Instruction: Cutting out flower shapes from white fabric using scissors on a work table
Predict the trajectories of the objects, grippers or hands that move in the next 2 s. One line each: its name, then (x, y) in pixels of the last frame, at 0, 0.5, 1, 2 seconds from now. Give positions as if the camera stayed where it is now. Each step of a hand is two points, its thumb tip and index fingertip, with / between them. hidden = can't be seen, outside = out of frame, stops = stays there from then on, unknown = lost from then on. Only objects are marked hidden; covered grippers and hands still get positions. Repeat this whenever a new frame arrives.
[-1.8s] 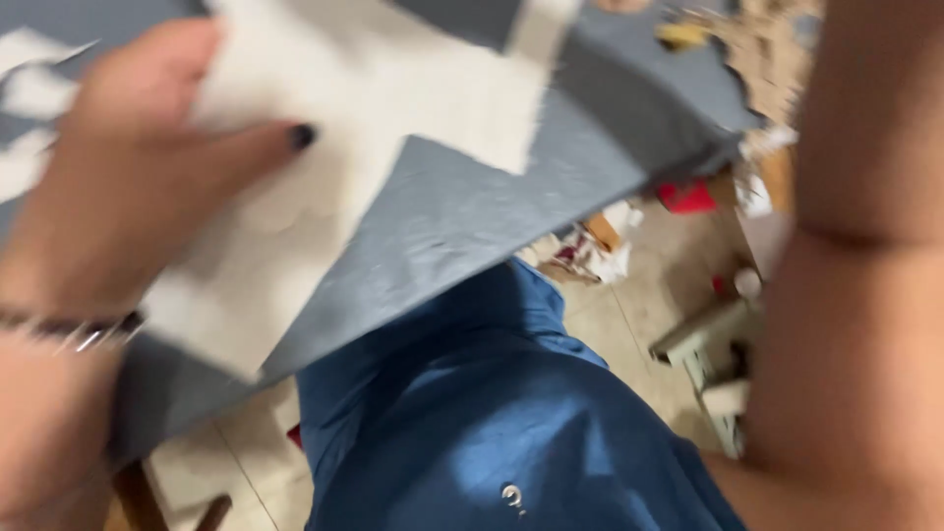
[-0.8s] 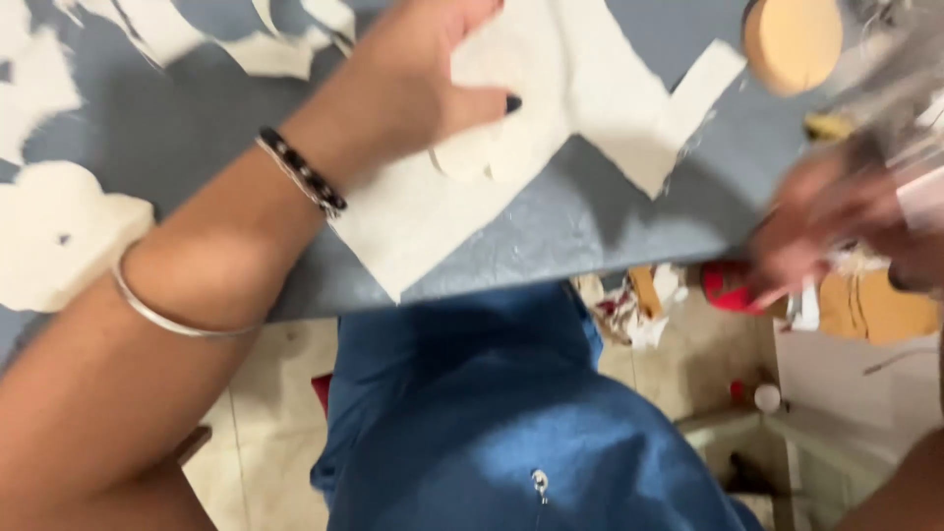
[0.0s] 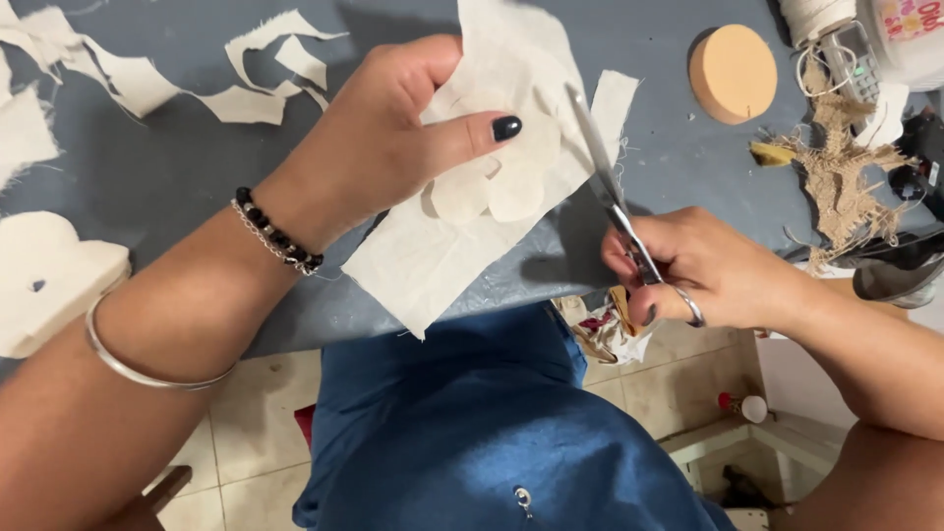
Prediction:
white fabric with flower template: (494, 165) (492, 174) (482, 176) (486, 205)
metal scissors: (619, 218) (625, 220) (619, 203) (581, 175)
left hand: (512, 123)/(501, 117) (517, 132)/(495, 129) (521, 135)/(516, 111) (529, 146)/(451, 181)
right hand: (615, 313)/(637, 278) (635, 320)/(647, 275) (624, 304)/(655, 264) (604, 283)/(627, 229)

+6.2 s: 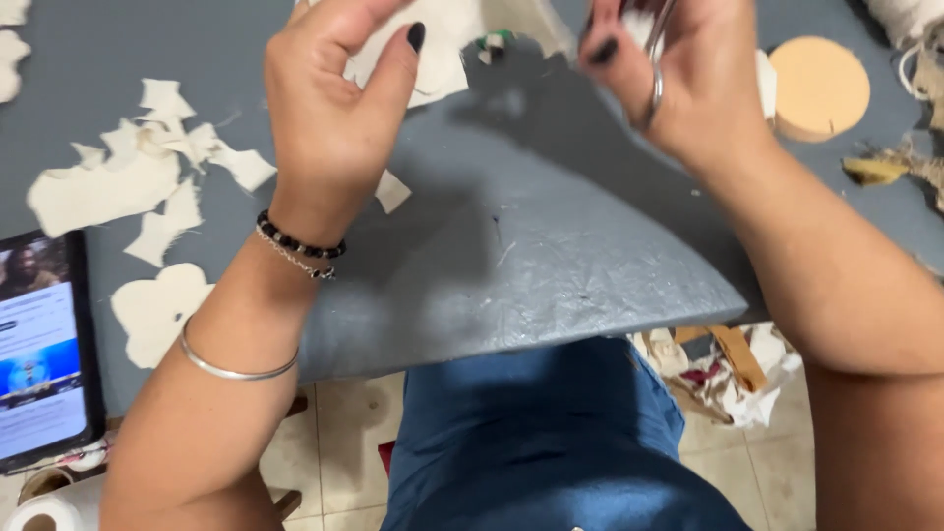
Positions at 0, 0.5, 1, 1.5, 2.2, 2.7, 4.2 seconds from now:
white fabric with flower template: (431, 41) outside (423, 7) (404, 7) (404, 10) (420, 26) (438, 64)
metal scissors: (656, 37) (506, 104) (514, 89) (511, 81) (520, 74) (537, 67) (582, 31)
long white fabric offcut: (649, 27) (689, 56) stops
left hand: (407, 28)/outside outside (430, 38)/outside (413, 19)/outside (410, 20)/outside (425, 51)/outside (442, 71)/(458, 26)
right hand: (589, 21)/(596, 40) (525, 189)/(519, 187) (520, 179)/(518, 169) (506, 173)/(525, 169) (520, 183)/(541, 159) (529, 169)/(549, 146) (580, 73)/(533, 81)

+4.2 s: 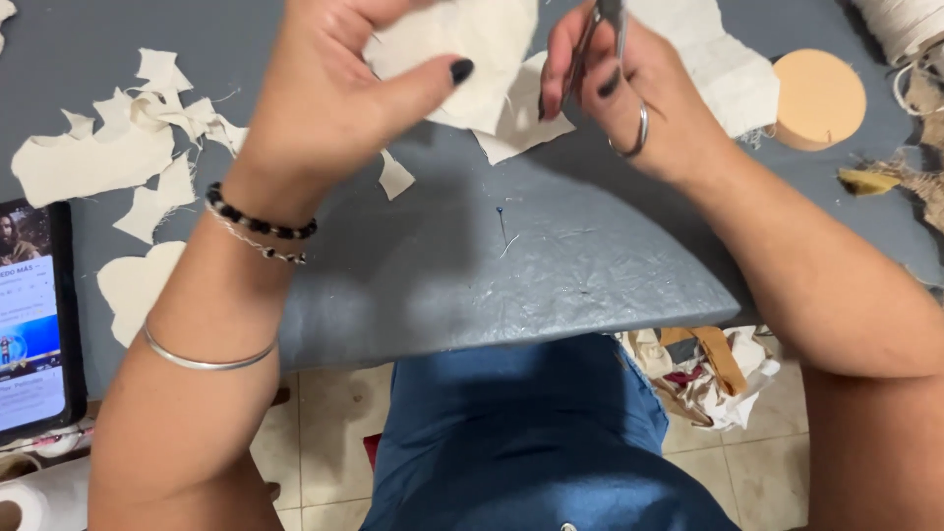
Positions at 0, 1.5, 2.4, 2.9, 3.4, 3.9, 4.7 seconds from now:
white fabric with flower template: (460, 47) (509, 65) (515, 75) (513, 78) (514, 49) outside outside
metal scissors: (608, 22) (639, 38) (630, 38) (623, 38) (645, 29) (555, 47) (508, 77)
left hand: (463, 56)/(483, 10) (461, 32)/outside (458, 58)/outside (466, 40)/outside (530, 110)/(551, 65) (451, 27)/outside (452, 21)/outside
right hand: (608, 62)/(551, 72) (567, 46)/(606, 45) (563, 60)/(582, 38) (558, 50)/(579, 36) (569, 28)/(592, 42) (538, 169)/(516, 147) (494, 188)/(515, 171)

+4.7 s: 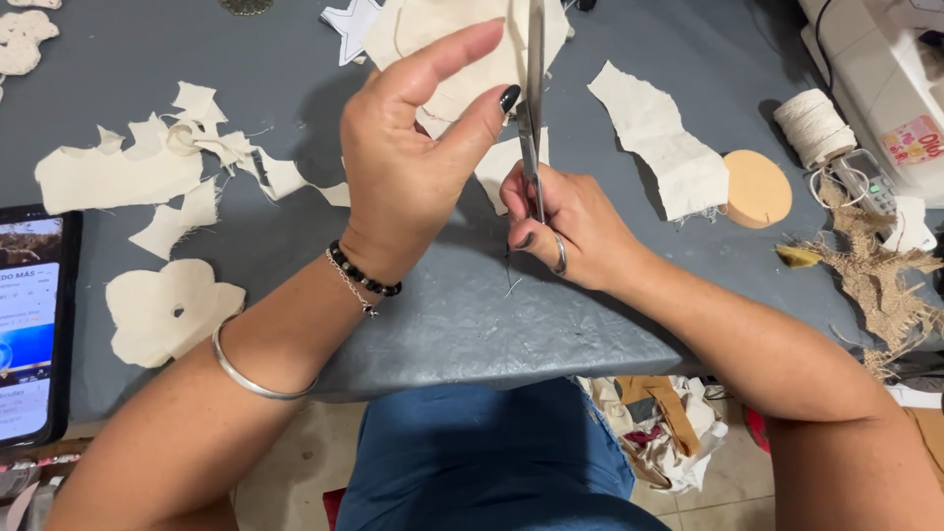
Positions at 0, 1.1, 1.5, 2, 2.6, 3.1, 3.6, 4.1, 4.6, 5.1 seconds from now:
white fabric with flower template: (460, 52) (476, 49) (464, 50) (464, 57) (449, 63) (464, 82) (495, 115) (511, 126) (501, 123) (495, 121)
metal scissors: (531, 140) (542, 140) (536, 130) (531, 128) (522, 133) (528, 135) (532, 140) (525, 88) stops
left hand: (498, 92)/(491, 34) (500, 109)/(506, 49) (493, 92)/(496, 30) (486, 89)/(489, 32) (476, 50)/outside (490, 61)/(479, 61) (499, 85)/(468, 124) (512, 105)/(477, 142) (501, 87)/(476, 127) (500, 85)/(491, 119)
right hand: (518, 228)/(524, 218) (532, 236)/(542, 216) (527, 227)/(550, 217) (524, 229)/(551, 217) (518, 243)/(551, 220) (521, 243)/(553, 217) (522, 243)/(550, 228) (528, 238)/(553, 224) (530, 243)/(552, 219) (529, 240)/(550, 214)

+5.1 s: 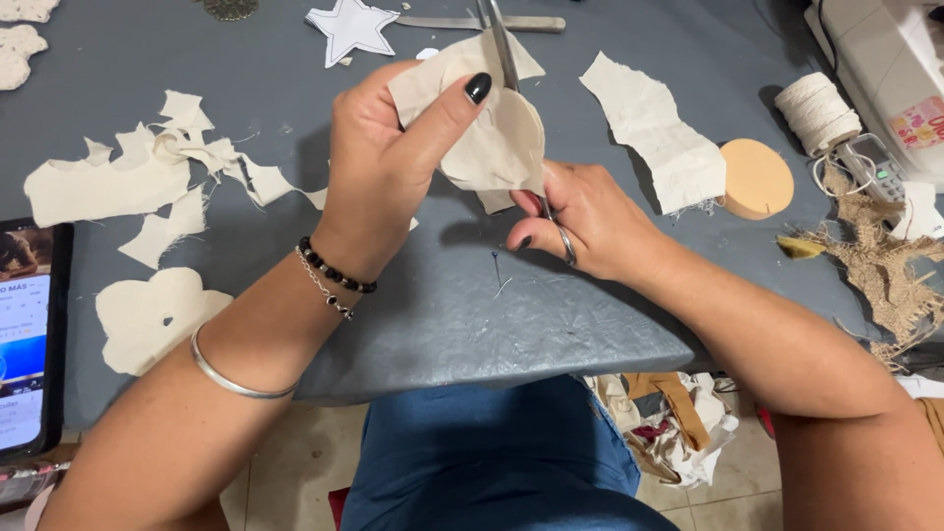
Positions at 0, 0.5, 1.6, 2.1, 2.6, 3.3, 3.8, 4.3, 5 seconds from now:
white fabric with flower template: (475, 118) (447, 97) (396, 88) (414, 108) (410, 93) (422, 97) (430, 107) (413, 97) (387, 104)
metal scissors: (512, 81) (521, 131) (503, 137) (506, 140) (505, 140) (515, 141) (516, 139) (508, 142) (509, 155)
left hand: (478, 82)/(471, 116) (463, 67)/(465, 74) (429, 63)/(424, 7) (455, 108)/(444, 124) (443, 96)/(437, 87) (454, 107)/(445, 83) (444, 123)/(442, 110) (420, 110)/(439, 88) (398, 121)/(410, 60)
right hand: (517, 238)/(542, 210) (512, 235)/(546, 209) (510, 250)/(548, 221) (515, 253)/(546, 218) (515, 251)/(547, 219) (517, 246)/(548, 214) (522, 254)/(539, 216) (514, 251)/(548, 214) (530, 267)/(551, 219)

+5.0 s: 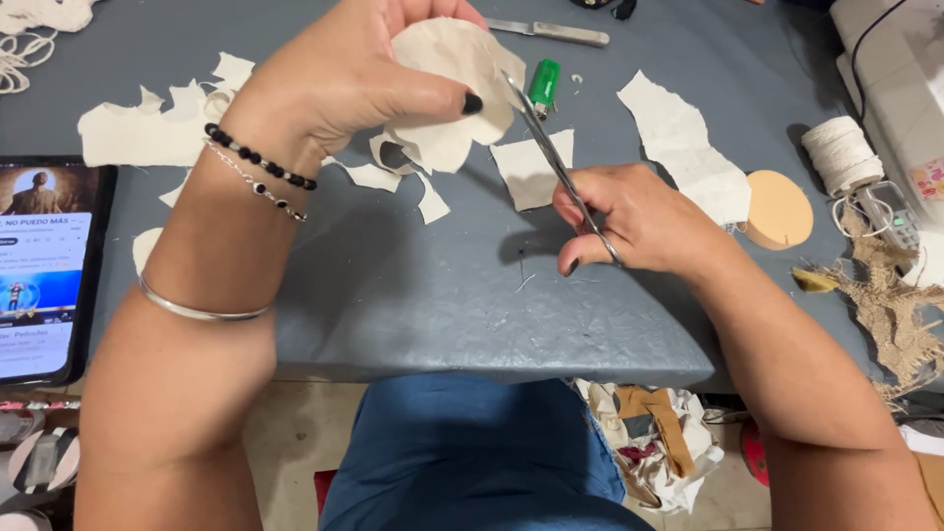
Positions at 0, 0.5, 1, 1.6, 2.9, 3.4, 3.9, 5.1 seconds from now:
white fabric with flower template: (450, 89) (483, 114) (491, 126) (483, 120) (479, 125) (525, 120) (525, 114) (473, 98)
metal scissors: (552, 155) (561, 160) (555, 159) (550, 156) (550, 153) (571, 129) (569, 131) (556, 134)
left hand: (459, 106)/(478, 49) (480, 129)/(508, 80) (490, 138)/(520, 74) (477, 133)/(506, 67) (519, 111)/(495, 96) (543, 90)/(536, 109) (539, 84)/(538, 100) (517, 49)/(513, 64)
right hand: (559, 265)/(583, 222) (564, 270)/(575, 225) (560, 262)/(579, 224) (559, 258)/(587, 224) (558, 255)/(583, 222) (558, 236)/(573, 213) (553, 227)/(576, 215) (544, 241)/(586, 214)

